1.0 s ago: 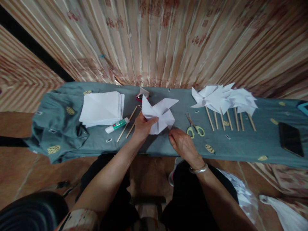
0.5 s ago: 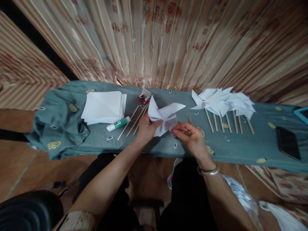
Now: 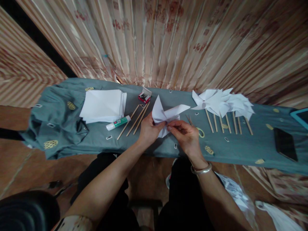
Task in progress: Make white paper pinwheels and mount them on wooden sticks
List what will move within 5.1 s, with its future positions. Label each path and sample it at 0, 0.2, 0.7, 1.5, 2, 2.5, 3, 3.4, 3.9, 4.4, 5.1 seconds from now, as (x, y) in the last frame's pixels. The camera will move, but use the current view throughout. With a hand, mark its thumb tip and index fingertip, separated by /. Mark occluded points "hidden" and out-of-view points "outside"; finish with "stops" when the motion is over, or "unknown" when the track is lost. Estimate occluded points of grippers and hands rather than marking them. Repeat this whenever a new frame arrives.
white paper pinwheel: (165, 119) (165, 119) (165, 119) (164, 120) (163, 120) (163, 121) (163, 122) (163, 124) stops
left hand: (166, 123)/(163, 116) (166, 123)/(164, 117) (165, 125)/(164, 118) (165, 126)/(164, 120) (164, 126)/(164, 120) (166, 127)/(165, 118) (165, 127)/(164, 123) (164, 128)/(164, 125) (164, 128)/(164, 124) stops
right hand: (168, 128)/(169, 126) (168, 127)/(171, 125) (167, 127)/(170, 125) (167, 128)/(168, 127) (166, 129)/(168, 127) (166, 128)/(169, 127) (166, 127)/(173, 118) (166, 129)/(176, 111) stops

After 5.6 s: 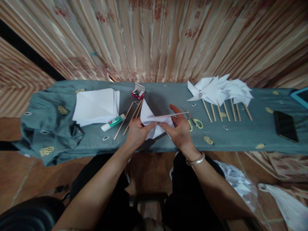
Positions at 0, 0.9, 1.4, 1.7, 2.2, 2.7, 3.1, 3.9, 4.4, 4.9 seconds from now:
white paper pinwheel: (156, 121) (156, 121) (157, 121) (157, 123) (160, 134) (166, 126) (162, 138) (162, 143) (160, 141) (158, 143)
left hand: (158, 122)/(156, 122) (158, 122)/(156, 121) (159, 124)/(157, 121) (159, 126)/(157, 122) (156, 135)/(158, 127) (118, 120)/(122, 118) (121, 124)/(126, 123) (100, 119)/(100, 112) (110, 117)/(113, 112) (139, 116)/(144, 112)
right hand: (158, 122)/(168, 105) (159, 122)/(166, 107) (159, 122)/(166, 108) (161, 124)/(168, 108) (167, 132)/(166, 118) (168, 124)/(172, 113) (162, 136)/(161, 126) (163, 142)/(161, 133) (162, 140)/(160, 132) (160, 143)/(156, 135)

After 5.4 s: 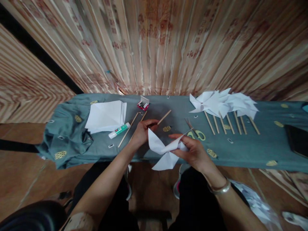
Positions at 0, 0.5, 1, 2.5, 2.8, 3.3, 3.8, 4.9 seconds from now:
white paper pinwheel: (167, 151) (174, 143) (175, 143) (170, 174) (173, 174) (179, 150) (180, 146) (181, 147)
wooden stick: (158, 123) (166, 128) (172, 132) (159, 129) (156, 129) (171, 134) (180, 136) (181, 137)
left hand: (158, 126)/(160, 124) (163, 135)/(160, 139) (166, 143)/(164, 139) (162, 129)/(162, 126) (159, 129)/(158, 126) (171, 143)/(170, 141) (171, 147)/(170, 144) (171, 149)/(170, 144)
right hand: (171, 150)/(168, 139) (182, 144)/(182, 131) (186, 144)/(181, 136) (169, 171)/(169, 152) (171, 170)/(173, 152) (185, 148)/(181, 139) (186, 148)/(192, 132) (186, 149)/(193, 130)

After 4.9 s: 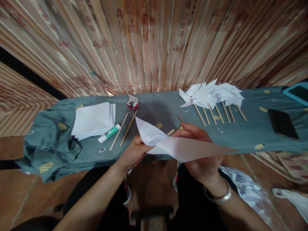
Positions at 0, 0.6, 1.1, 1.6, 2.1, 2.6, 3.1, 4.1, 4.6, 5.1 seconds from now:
white paper pinwheel: (168, 144) (169, 144) (169, 144) (169, 143) (165, 137) (160, 133) (151, 141) (147, 146) stops
wooden stick: (170, 133) (170, 134) (170, 133) (169, 134) (171, 132) (138, 167) (138, 177) (143, 183) stops
left hand: (161, 147)/(160, 142) (161, 146)/(162, 143) (160, 146)/(161, 143) (161, 146)/(161, 143) (158, 145)/(157, 147) (155, 149)/(153, 154) (148, 160)/(146, 163) stops
right hand: (174, 145)/(179, 125) (175, 145)/(178, 125) (176, 145)/(179, 125) (174, 144)/(178, 125) (173, 140)/(177, 127) (161, 133)/(165, 130) (151, 141)/(153, 136) (149, 144)/(149, 140) stops

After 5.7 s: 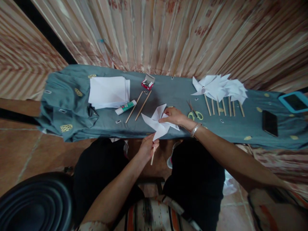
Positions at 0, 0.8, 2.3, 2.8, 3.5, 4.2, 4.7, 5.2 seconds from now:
right hand: (159, 121)/(162, 118) (147, 108)/(149, 101) (160, 122)/(166, 116) (158, 122)/(166, 117) (159, 123)/(166, 118) (159, 123)/(165, 118) stops

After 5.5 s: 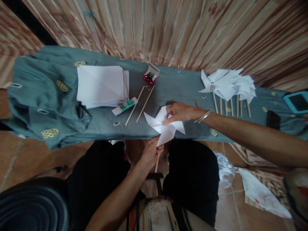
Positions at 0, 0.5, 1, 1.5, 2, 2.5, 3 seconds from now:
white paper pinwheel: (164, 124) (167, 123) (181, 93) (181, 72) (179, 70) (179, 71) (185, 79)
wooden stick: (158, 157) (161, 156) (170, 136) (173, 112) (172, 107) (173, 105) (175, 110)
small metal thumbtack: hidden (168, 122) (182, 92) (182, 72) (180, 69) (180, 71) (188, 79)
left hand: (167, 139)/(164, 140) (168, 137)/(163, 142) (179, 116)/(173, 119) (182, 98)/(178, 98) (180, 100)/(176, 98) (178, 102)/(173, 100) (181, 106)/(177, 104)
right hand: (164, 125)/(172, 120) (171, 108)/(175, 117) (210, 97)/(197, 108) (168, 120)/(167, 127) (168, 114)/(167, 119) (189, 96)/(183, 103) (195, 91)/(191, 93)

